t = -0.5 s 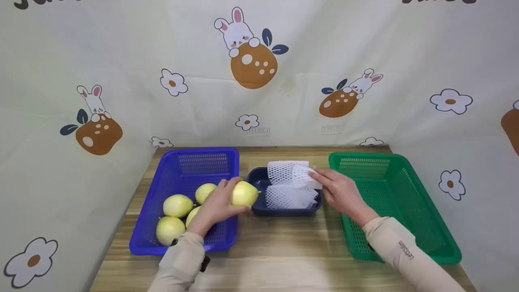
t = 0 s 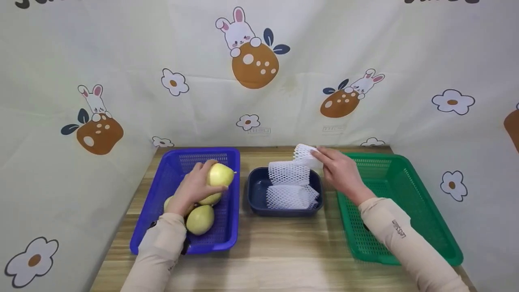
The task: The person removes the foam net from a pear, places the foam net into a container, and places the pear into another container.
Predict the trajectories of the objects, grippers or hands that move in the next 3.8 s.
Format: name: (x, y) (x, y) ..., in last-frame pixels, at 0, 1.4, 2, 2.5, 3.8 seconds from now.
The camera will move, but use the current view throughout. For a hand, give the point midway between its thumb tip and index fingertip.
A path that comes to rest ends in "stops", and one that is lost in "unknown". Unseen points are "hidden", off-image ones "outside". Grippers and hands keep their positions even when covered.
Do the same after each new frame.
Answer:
yellow pear: (220, 176) (199, 191) (197, 199) (203, 204) (207, 208)
white foam net: (308, 157) (289, 158) (290, 170) stops
left hand: (219, 178) (198, 191) (198, 197) (202, 202) (208, 206)
right hand: (314, 159) (293, 161) (288, 181) stops

